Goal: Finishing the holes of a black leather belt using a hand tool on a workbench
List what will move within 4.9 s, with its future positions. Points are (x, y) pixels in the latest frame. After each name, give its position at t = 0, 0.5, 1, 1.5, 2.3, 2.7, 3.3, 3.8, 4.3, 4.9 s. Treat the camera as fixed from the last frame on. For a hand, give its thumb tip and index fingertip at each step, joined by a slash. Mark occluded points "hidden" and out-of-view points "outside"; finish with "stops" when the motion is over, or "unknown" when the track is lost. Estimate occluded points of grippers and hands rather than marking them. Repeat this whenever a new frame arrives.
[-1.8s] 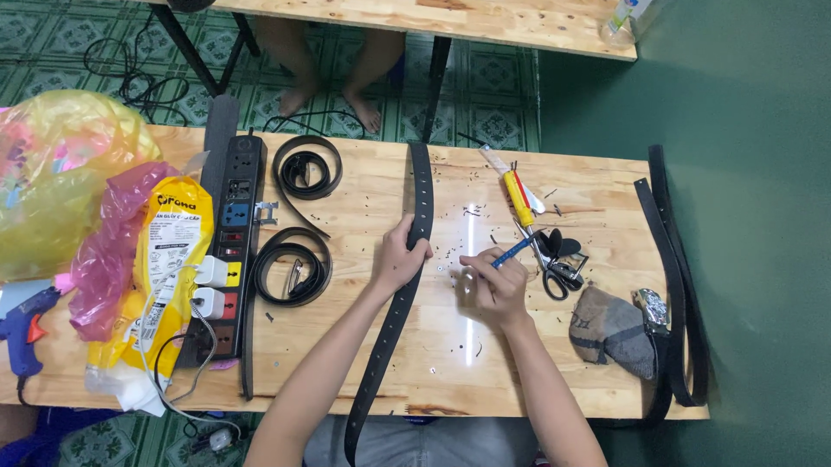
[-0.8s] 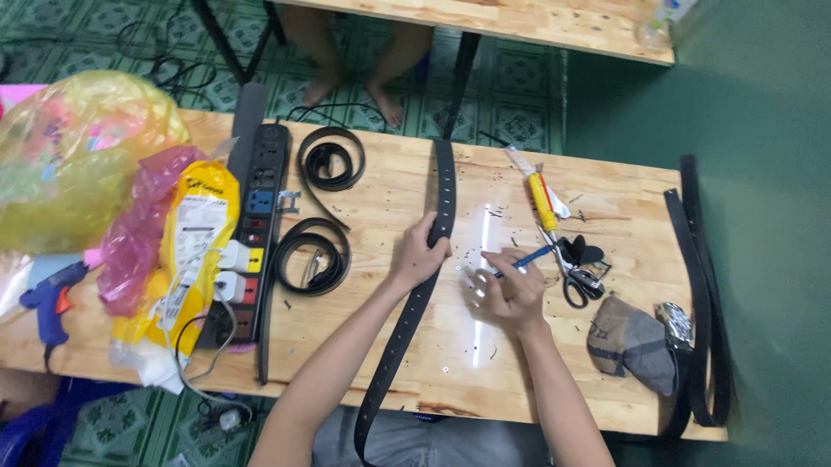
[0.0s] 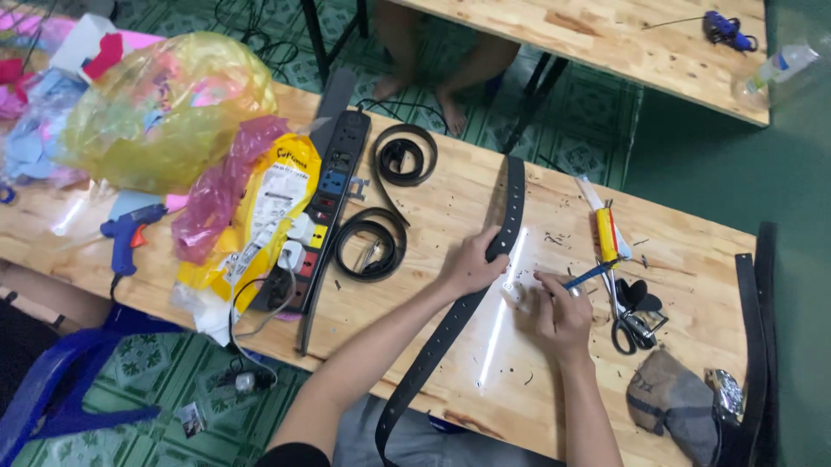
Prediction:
blue-handled cutting pliers: (588, 274) (569, 270) (574, 273) (579, 277) (560, 271) (547, 268) (536, 263) (530, 261) (524, 269) (548, 276)
left hand: (501, 256)/(502, 248) (500, 258)/(501, 253) (500, 257)/(503, 252) (502, 259)/(503, 254) (506, 249)/(526, 243) (529, 292)/(531, 273) (527, 291)/(525, 276) (527, 284)/(522, 271) (526, 297)/(521, 272) (532, 313)/(540, 291)
right hand: (543, 286)/(537, 275) (533, 289)/(523, 284) (535, 289)/(525, 293) (542, 286)/(531, 288) (521, 295)/(515, 290) (508, 299)/(506, 300) (504, 300)/(499, 300) (505, 299)/(499, 286) (497, 324)/(548, 268) (493, 324)/(528, 264)

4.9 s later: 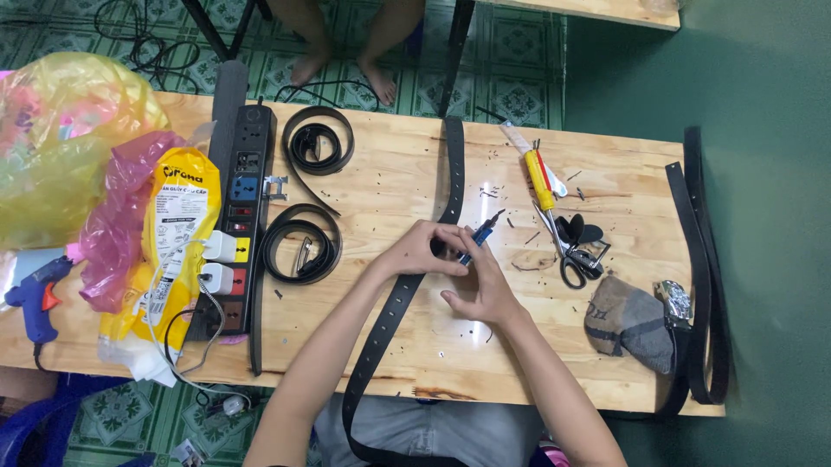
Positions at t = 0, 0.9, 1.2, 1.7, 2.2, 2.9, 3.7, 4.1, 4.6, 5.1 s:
left hand: (470, 277)/(474, 253) (466, 269)/(460, 248) (465, 265)/(455, 252) (473, 266)/(462, 248) (467, 265)/(469, 236) (460, 264)/(459, 230) (463, 272)/(454, 251) (461, 275)/(463, 240) (463, 259)/(458, 226) (470, 270)/(466, 230)
right hand: (437, 296)/(457, 228) (428, 287)/(464, 226) (428, 285)/(465, 222) (433, 287)/(459, 219) (447, 268)/(444, 242) (452, 276)/(459, 238) (432, 298)/(439, 238) (444, 293)/(438, 244) (476, 253)/(474, 243) (466, 244)/(470, 238)

